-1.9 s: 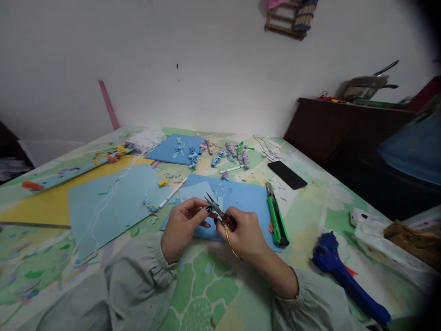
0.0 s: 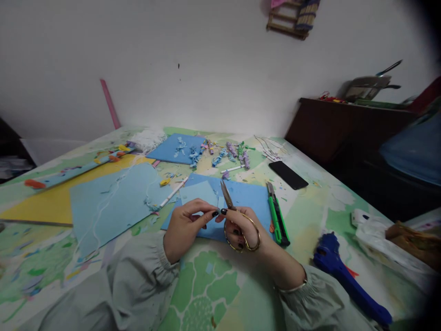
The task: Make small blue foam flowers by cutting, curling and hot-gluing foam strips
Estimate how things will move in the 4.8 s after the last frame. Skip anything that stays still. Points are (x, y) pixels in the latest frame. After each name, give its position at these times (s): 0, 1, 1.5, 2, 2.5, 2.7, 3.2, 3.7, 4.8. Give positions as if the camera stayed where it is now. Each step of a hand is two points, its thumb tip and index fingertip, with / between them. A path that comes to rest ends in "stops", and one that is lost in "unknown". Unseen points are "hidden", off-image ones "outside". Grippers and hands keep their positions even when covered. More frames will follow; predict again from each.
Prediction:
gold-handled scissors: (232, 212) (229, 216) (224, 216) (224, 217) (224, 217) (224, 217) (224, 218) (227, 215) (225, 218)
small light blue foam piece: (219, 211) (215, 210) (214, 208) (214, 209) (214, 208) stops
left hand: (216, 212)/(221, 213) (217, 210)/(215, 211) (212, 204)/(211, 205) (213, 206)/(212, 206) (212, 205)/(211, 205) (212, 205)/(211, 205) (212, 203)/(212, 204) (212, 204)/(209, 204) (214, 207)/(210, 202)
right hand: (224, 209)/(219, 220) (225, 220)/(228, 223) (221, 223)/(224, 223) (221, 221)/(225, 222) (222, 220)/(225, 224) (222, 220)/(225, 224) (222, 221)/(226, 226) (225, 219)/(229, 226) (221, 222)/(225, 227)

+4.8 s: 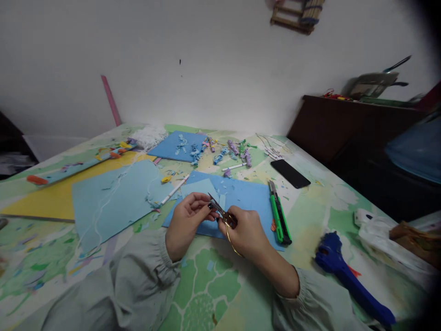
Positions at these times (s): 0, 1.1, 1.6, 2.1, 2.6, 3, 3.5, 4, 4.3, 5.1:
left hand: (216, 205)/(211, 200) (212, 202)/(206, 197) (213, 204)/(205, 195) (212, 203)/(203, 194) (210, 202)/(202, 193) (210, 202)/(201, 193) (209, 203)/(204, 194) stops
right hand: (223, 220)/(227, 225) (223, 221)/(229, 228) (223, 221)/(230, 229) (223, 222)/(229, 229) (223, 222)/(229, 228) (223, 222)/(229, 229) (221, 224)/(230, 234) stops

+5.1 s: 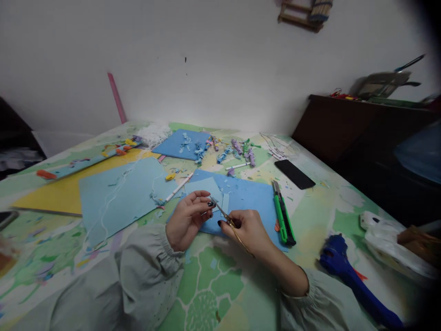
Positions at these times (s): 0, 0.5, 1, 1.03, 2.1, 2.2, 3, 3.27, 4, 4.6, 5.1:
small light blue foam piece: (214, 201) (214, 202) (214, 202) (214, 202) (213, 202) (212, 201) (210, 201) (210, 200) (209, 206) stops
left hand: (214, 204)/(209, 193) (214, 204)/(208, 193) (213, 206)/(208, 193) (213, 206)/(208, 194) (212, 205)/(206, 194) (212, 205)/(206, 193) (210, 202)/(204, 191) (210, 203)/(204, 191) (210, 212)/(212, 191) stops

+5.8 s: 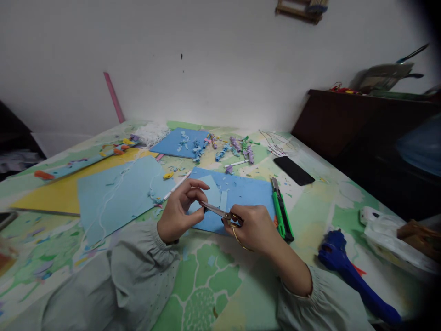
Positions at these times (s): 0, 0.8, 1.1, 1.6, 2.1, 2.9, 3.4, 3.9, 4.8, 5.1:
gold-handled scissors: (228, 217) (258, 201) stops
small light blue foam piece: (204, 205) (215, 203) (220, 208) (219, 212) (219, 213) (221, 211) (221, 212) (217, 209) (195, 199) (195, 199)
left hand: (207, 210)/(208, 189) (218, 207)/(211, 195) (221, 212)/(217, 200) (221, 214)/(218, 201) (223, 215)/(218, 201) (223, 215)/(217, 202) (222, 212)/(216, 204) (219, 214)/(215, 202) (194, 198)/(192, 192) (210, 207)/(216, 199)
right hand: (227, 220)/(231, 224) (239, 203)/(233, 196) (224, 215)/(217, 207) (223, 215)/(216, 210) (223, 215)/(218, 212) (228, 211)/(221, 209) (225, 210)/(221, 211) (227, 213)/(222, 214) (254, 200)/(249, 197) (247, 204)/(239, 199)

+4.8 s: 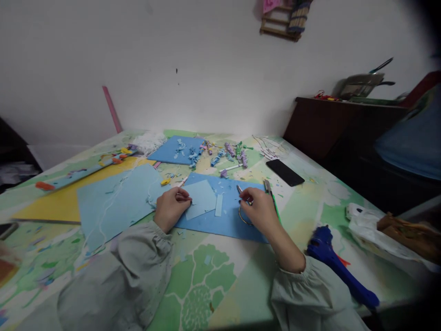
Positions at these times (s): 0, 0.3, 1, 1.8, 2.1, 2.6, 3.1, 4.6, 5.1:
light blue foam strip: (219, 205) (219, 205) (220, 205) (219, 208) (217, 212) (214, 206) (216, 204) (212, 199) (213, 199)
left hand: (191, 201)/(189, 196) (205, 210)/(211, 201) (224, 231)/(225, 230) (213, 215)/(216, 205) (217, 216)/(218, 210) (213, 208)/(211, 207) (216, 211)/(214, 209) (213, 209)/(207, 205) (215, 211)/(208, 205)
right hand: (247, 201)/(242, 199) (240, 205)/(233, 201) (222, 210)/(222, 198) (220, 208)/(223, 204) (217, 212)/(221, 209) (218, 211)/(216, 205) (217, 208)/(221, 204) (215, 209)/(220, 205) (217, 210)/(218, 208)

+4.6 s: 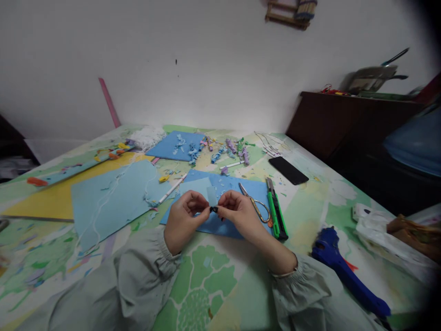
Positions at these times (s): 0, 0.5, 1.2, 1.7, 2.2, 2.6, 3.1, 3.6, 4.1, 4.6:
gold-handled scissors: (253, 201) (253, 201) (253, 201) (253, 201) (253, 201) (253, 201) (253, 201) (251, 202) (251, 198) (225, 210)
light blue foam strip: (212, 199) (212, 198) (213, 198) (214, 199) (211, 199) (215, 199) (207, 192) (208, 194) (215, 194) (205, 189)
left hand: (213, 209)/(207, 204) (215, 211)/(207, 204) (214, 212)/(208, 205) (213, 211)/(203, 204) (210, 213)/(200, 203) (214, 212)/(208, 203) (213, 204)/(206, 203) (214, 206)/(203, 206) (207, 200)/(206, 199) (201, 195)/(200, 195)
right hand: (215, 209)/(220, 204) (217, 210)/(218, 208) (217, 209)/(216, 210) (217, 212)/(218, 216) (219, 213)/(216, 217) (219, 211)/(216, 216) (239, 202)/(236, 199) (252, 206)/(256, 200) (248, 204)/(248, 199) (218, 214)/(233, 222)

